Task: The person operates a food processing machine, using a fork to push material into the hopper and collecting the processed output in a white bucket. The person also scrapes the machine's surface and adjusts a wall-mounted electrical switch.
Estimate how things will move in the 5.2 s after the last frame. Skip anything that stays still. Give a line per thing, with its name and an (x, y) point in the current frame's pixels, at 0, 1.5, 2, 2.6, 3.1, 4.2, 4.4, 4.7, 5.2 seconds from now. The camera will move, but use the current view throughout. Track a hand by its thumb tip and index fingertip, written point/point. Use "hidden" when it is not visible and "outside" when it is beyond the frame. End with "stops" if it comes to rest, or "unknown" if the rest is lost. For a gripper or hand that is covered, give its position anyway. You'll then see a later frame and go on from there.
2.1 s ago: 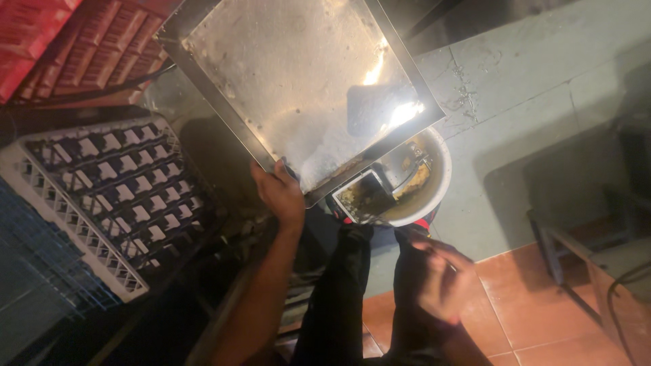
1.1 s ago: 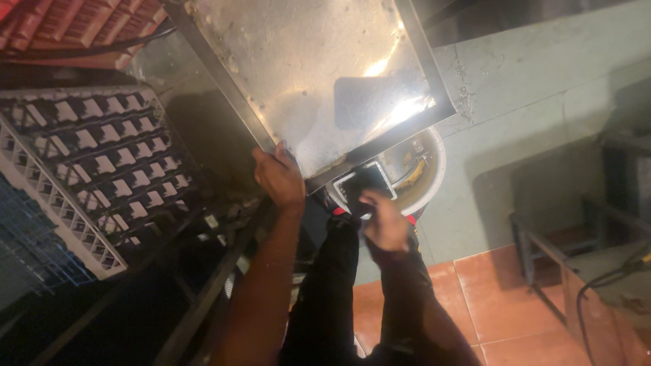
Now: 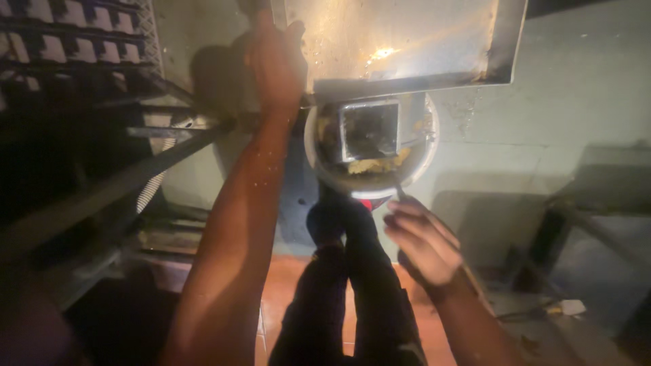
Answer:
metal fork: (400, 193) hidden hidden (401, 65) (403, 73) stops
left hand: (297, 24)/(279, 10) (350, 42)/(339, 33) (369, 57)/(355, 39) (368, 88)/(366, 76) (370, 93)/(360, 83) stops
right hand: (401, 217)/(391, 213) (421, 131)/(433, 125) (422, 128)/(432, 129) (425, 142)/(429, 129) (426, 134)/(429, 130) (411, 165)/(405, 163) (417, 152)/(431, 143) (413, 163)/(426, 153) (430, 145)/(437, 135)

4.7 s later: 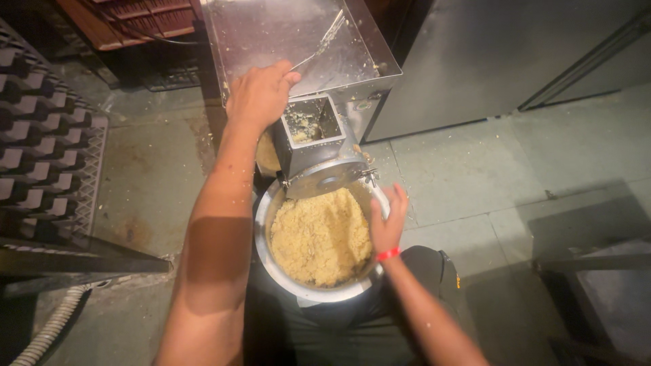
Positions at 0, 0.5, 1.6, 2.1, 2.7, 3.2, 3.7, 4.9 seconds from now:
metal fork: (318, 51) (320, 52) hidden hidden hidden (304, 265) (299, 272) (294, 250)
round hinged metal grinder cover: (327, 180) (327, 180) (312, 226) (297, 215) (303, 226) (299, 237) (300, 229) (300, 230)
left hand: (296, 76)/(287, 78) (296, 77)/(287, 78) (270, 74)/(270, 83) (373, 223)/(370, 205) (288, 214)/(274, 197) stops
right hand: (372, 204)/(380, 192) (382, 193)/(383, 185) (348, 278)/(350, 263) (366, 238)/(355, 227) (308, 270)/(305, 265) (312, 314)/(315, 310) (313, 311)/(307, 311) (311, 283)/(303, 279)

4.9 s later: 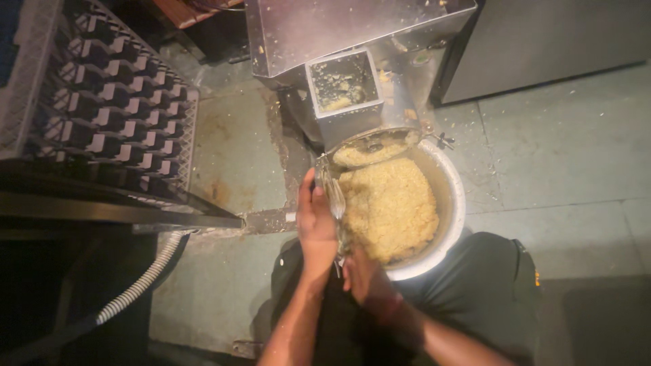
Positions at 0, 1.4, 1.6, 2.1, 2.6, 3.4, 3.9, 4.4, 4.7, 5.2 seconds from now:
metal fork: (341, 222) (399, 200) (406, 185) (398, 183) (391, 180) (384, 160) (414, 183) (390, 194) (377, 200) (361, 153)
round hinged metal grinder cover: (333, 205) (314, 185) stops
right hand: (356, 258)/(349, 252) (407, 228)/(410, 210) (413, 209)/(416, 188) (350, 193)/(355, 168) (401, 204)/(400, 187) (394, 162)/(392, 151) (430, 203)/(422, 186) (400, 176)/(398, 162) (395, 214)/(392, 205) (364, 169)/(363, 156)

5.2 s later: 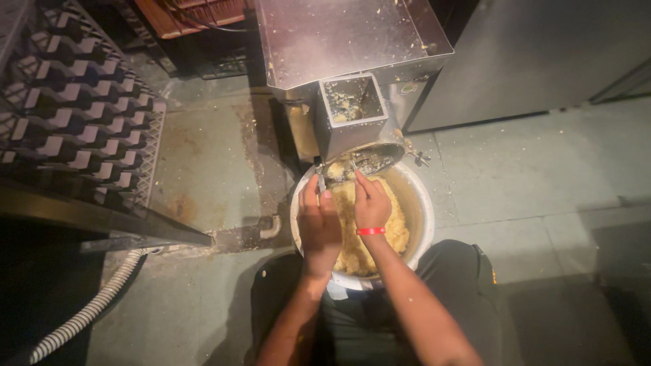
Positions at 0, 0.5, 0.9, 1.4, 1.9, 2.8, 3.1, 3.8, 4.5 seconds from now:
metal fork: (354, 168) (373, 175) (369, 183) (342, 168) (394, 162) (369, 186) (342, 173) (364, 172) (361, 164)
right hand: (357, 182)/(356, 171) (376, 185)/(377, 177) (380, 191)/(373, 187) (353, 195)/(345, 173) (401, 182)/(400, 171) (382, 203)/(379, 187) (355, 195)/(347, 176) (373, 186)/(366, 175) (372, 188)/(366, 171)

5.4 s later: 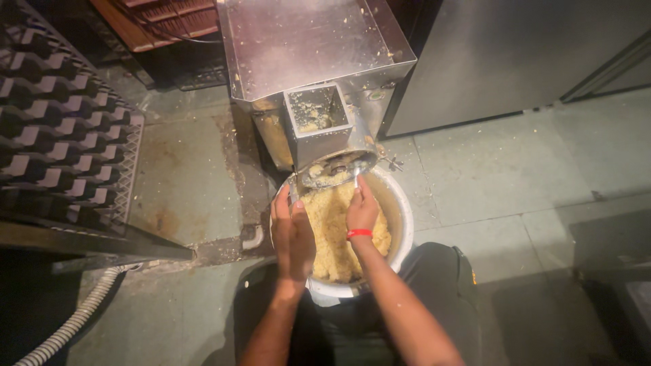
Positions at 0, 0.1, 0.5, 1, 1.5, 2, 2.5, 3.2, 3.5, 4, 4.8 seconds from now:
metal fork: (356, 177) (357, 177) (352, 179) (352, 206) (384, 194) (355, 178) (348, 219) (319, 184) (360, 174) (350, 176) (367, 195)
right hand: (359, 190)/(361, 173) (358, 192)/(359, 177) (355, 191)/(356, 178) (376, 221)/(362, 209) (390, 213)/(388, 195) (357, 191)/(358, 177) (362, 233)/(353, 223) (329, 209)/(324, 185) (364, 197)/(364, 180) (361, 197)/(354, 179) (377, 211)/(371, 198)

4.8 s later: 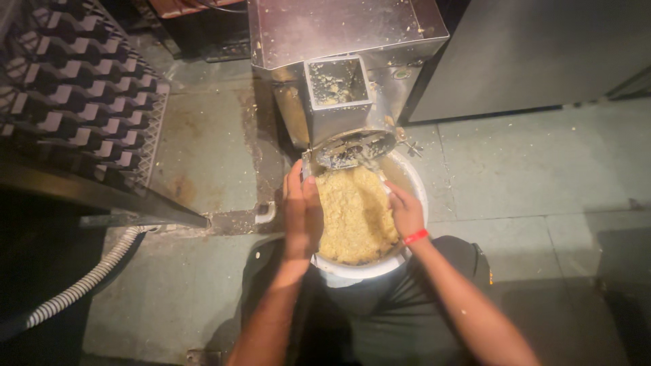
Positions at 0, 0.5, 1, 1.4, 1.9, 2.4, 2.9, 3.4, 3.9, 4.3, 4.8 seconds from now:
metal fork: (381, 179) (364, 166) (366, 199) (378, 254) (380, 159) (336, 161) (385, 147) (347, 169) (361, 175) (386, 179) (405, 142)
round hinged metal grinder cover: (307, 176) (306, 173) (307, 172) (308, 174) (308, 180) (317, 185) (310, 179) (309, 175) (309, 173) (311, 176) (315, 183)
right hand: (390, 196)/(385, 183) (374, 182)/(368, 171) (390, 212)/(376, 204) (396, 261)/(382, 250) (389, 183)/(389, 165) (340, 180)/(342, 161) (393, 174)/(389, 155) (361, 192)/(353, 175) (374, 197)/(364, 185) (399, 209)/(394, 194) (427, 155)/(415, 145)

